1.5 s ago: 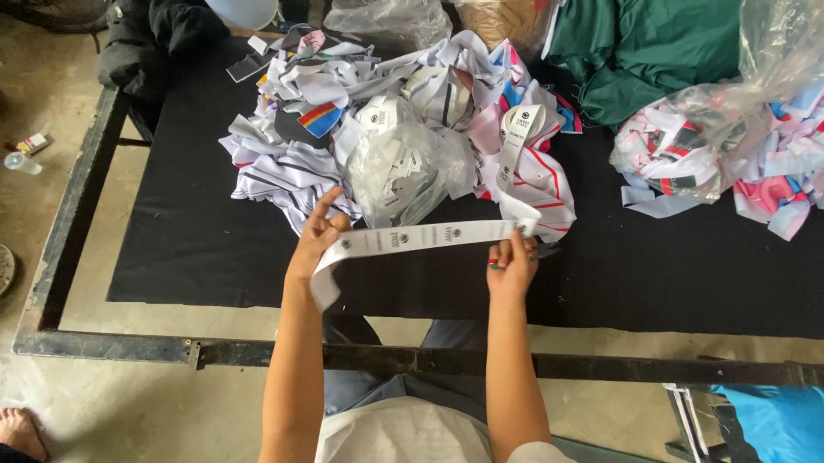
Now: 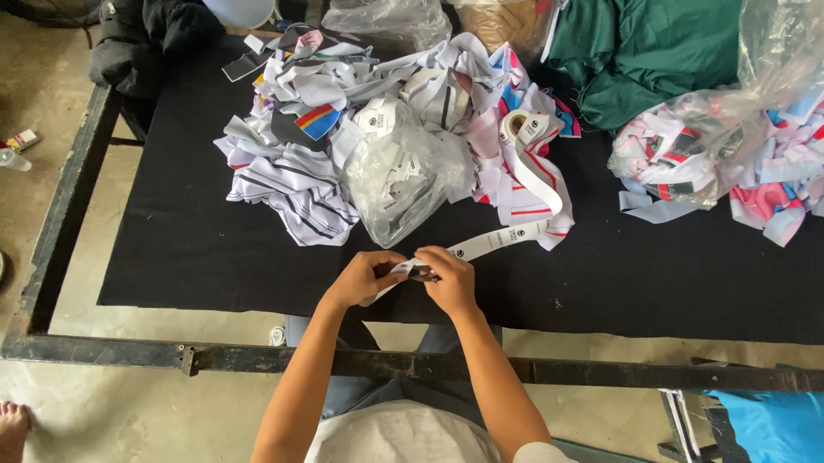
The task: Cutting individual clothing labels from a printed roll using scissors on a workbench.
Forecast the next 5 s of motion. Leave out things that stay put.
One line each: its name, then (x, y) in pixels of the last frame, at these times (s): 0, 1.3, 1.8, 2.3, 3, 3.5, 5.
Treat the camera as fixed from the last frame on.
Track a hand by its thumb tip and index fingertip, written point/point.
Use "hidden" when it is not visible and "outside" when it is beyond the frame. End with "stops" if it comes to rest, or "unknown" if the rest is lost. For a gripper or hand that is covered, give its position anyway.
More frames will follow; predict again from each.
white printed label ribbon: (496, 239) (459, 248) (464, 247) (463, 248) (454, 235) (454, 237) (449, 229)
small thread snips: (424, 274) hidden hidden hidden (459, 266) (457, 266) (491, 262)
left hand: (403, 277)/(408, 264) (381, 246)/(381, 246) (384, 247)/(383, 244) (389, 245)/(387, 249) (417, 266)/(415, 260) (418, 273)/(416, 267) (390, 255)/(384, 240)

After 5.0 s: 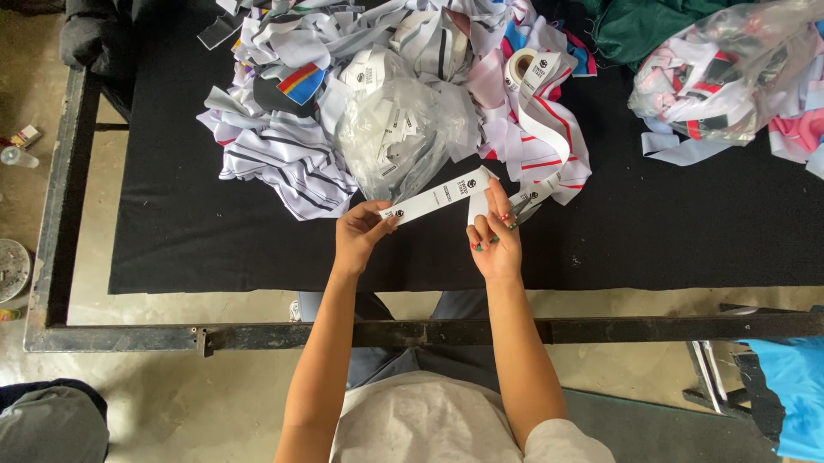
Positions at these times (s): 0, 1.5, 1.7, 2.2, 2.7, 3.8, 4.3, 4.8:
white printed label ribbon: (457, 189) (457, 210) (456, 203) (449, 211) (498, 206) stops
small thread snips: (503, 223) (506, 218) (506, 219) (496, 205) (466, 214) (450, 220) (446, 228) (445, 229)
left hand: (396, 222)/(389, 206) (384, 216)/(381, 211) (371, 221)/(399, 224) (441, 240)/(440, 226) (417, 215)/(417, 213) (420, 226)/(419, 203) (430, 242)/(434, 218) (430, 244)/(435, 220)
right hand: (486, 208)/(505, 223) (488, 209)/(496, 199) (483, 206)/(490, 200) (458, 212)/(462, 192) (438, 226)/(442, 216) (457, 218)/(451, 224) (453, 215)/(453, 239) (451, 215)/(452, 239)

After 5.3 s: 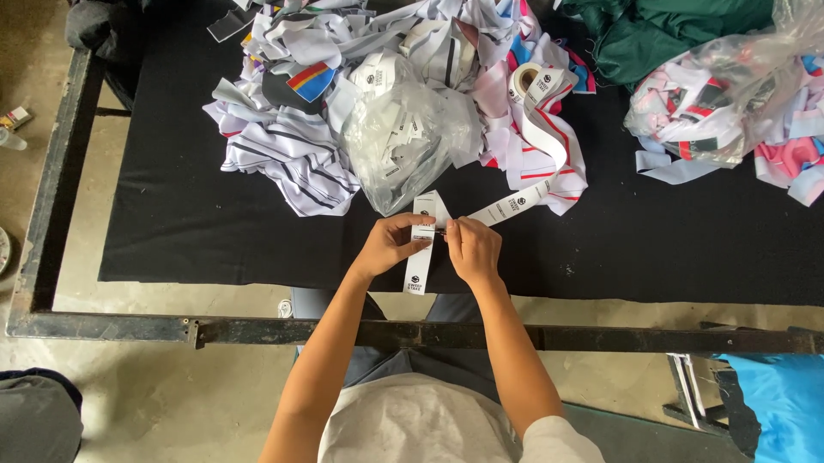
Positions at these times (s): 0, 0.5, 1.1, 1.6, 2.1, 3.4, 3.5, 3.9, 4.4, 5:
white printed label ribbon: (500, 211) (499, 209) (498, 210) (499, 209) (499, 209) (496, 208) (495, 209) (493, 210) (495, 209) (458, 228)
small thread snips: (442, 231) (441, 231) (441, 231) (441, 231) (441, 230) (445, 230) (452, 230) (453, 238) (459, 236) (492, 161)
single white clothing label: hidden hidden hidden hidden hidden hidden (417, 265) (418, 265) (419, 259) (458, 147)
left hand: (429, 246)/(435, 223) (428, 246)/(435, 222) (428, 247)/(435, 223) (429, 247)/(435, 224) (428, 247)/(436, 223) (426, 246)/(431, 217) (426, 245)/(429, 214) (431, 246)/(429, 213) (432, 244)/(430, 216) (436, 240)/(433, 249)
right hand: (450, 219)/(449, 243) (450, 220)/(451, 244) (451, 220)/(454, 243) (451, 220)/(455, 242) (449, 220)/(455, 243) (459, 220)/(454, 240) (468, 221)/(458, 240) (433, 239)/(435, 237) (436, 235)/(439, 238) (462, 156)/(467, 161)

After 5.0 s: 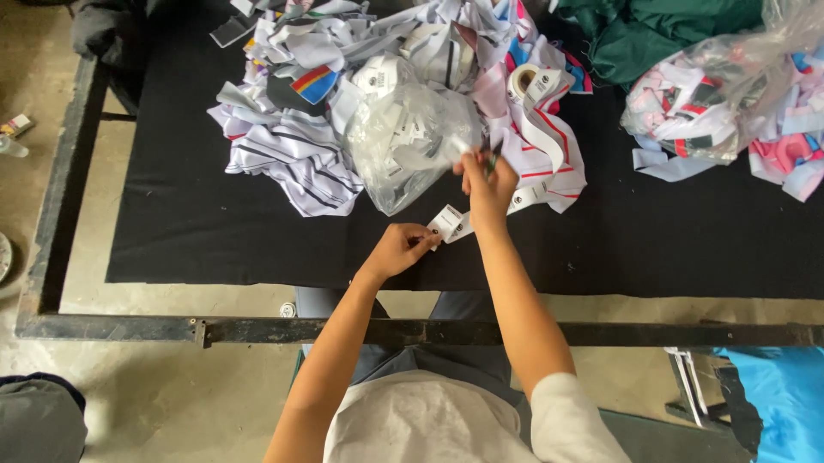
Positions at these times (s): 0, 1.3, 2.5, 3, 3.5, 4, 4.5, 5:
white printed label ribbon: (460, 225) (464, 188) (455, 189) (470, 180) (463, 188) (464, 183) (468, 181) (470, 180)
small thread snips: (492, 158) (461, 44) (479, 186) (464, 227) (481, 217) (480, 215) (484, 217) (457, 231)
clear plastic bag of labels: (409, 141) (389, 104) (400, 121) (400, 121) (399, 121) (389, 112) (400, 126) (400, 126)
left hand: (438, 238)/(435, 247) (405, 123)/(372, 161) (426, 182)/(423, 206) (420, 213)/(420, 209) (401, 146)/(409, 118) (397, 147)/(404, 104) (418, 197)/(426, 181) (421, 214)/(428, 228)
right hand: (462, 155)/(467, 159) (462, 52)/(468, 36) (450, 189)/(439, 162) (443, 225)/(445, 224) (472, 210)/(475, 226) (469, 210)/(469, 221) (465, 209)/(466, 217) (446, 228)/(443, 208)

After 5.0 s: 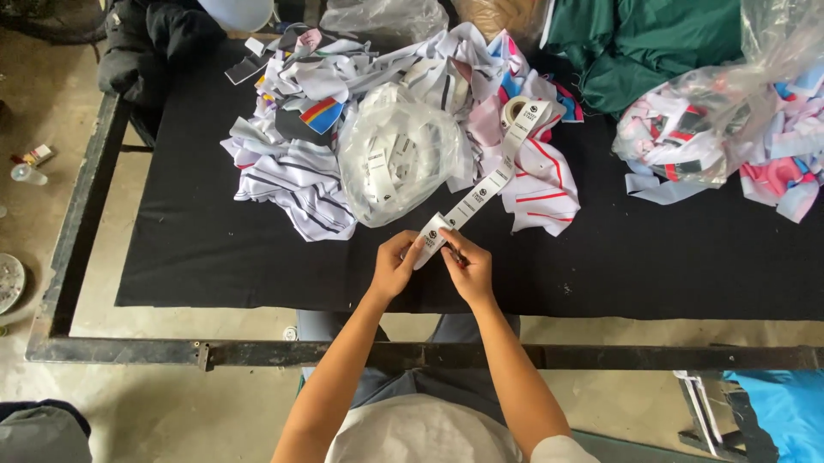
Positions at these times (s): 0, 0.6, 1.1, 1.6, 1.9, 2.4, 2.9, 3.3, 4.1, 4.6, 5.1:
small thread snips: (456, 255) (463, 250) (451, 247) (467, 245) (462, 242) (463, 240) (458, 242) (446, 234) (430, 241) stops
left hand: (420, 238)/(427, 251) (431, 251)/(425, 234) (430, 249)/(430, 245) (413, 242)/(423, 248) (422, 245)/(430, 250) (434, 246)/(431, 241) (430, 244)/(432, 244) (409, 232)/(413, 231) (417, 239)/(420, 244) stops
right hand: (445, 252)/(442, 233) (441, 247)/(449, 260) (427, 254)/(440, 265) (440, 253)/(439, 232) (437, 249)/(441, 238) (442, 237)/(442, 226) (439, 241)/(440, 233) (446, 240)/(438, 226) (436, 242)/(427, 235) (435, 241)/(428, 238) (434, 242)/(429, 249)

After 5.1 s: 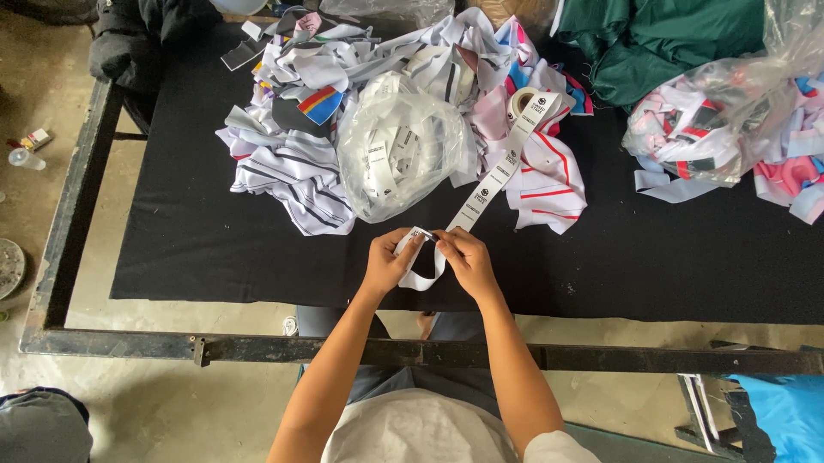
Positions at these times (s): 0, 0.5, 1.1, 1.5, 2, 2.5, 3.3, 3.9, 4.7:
right hand: (436, 238)/(431, 245) (438, 238)/(430, 241) (438, 238)/(430, 240) (438, 237)/(430, 238) (439, 237)/(431, 238) (450, 233)/(434, 232) (442, 235)/(439, 258) (439, 237)/(444, 263) (438, 236)/(431, 245)

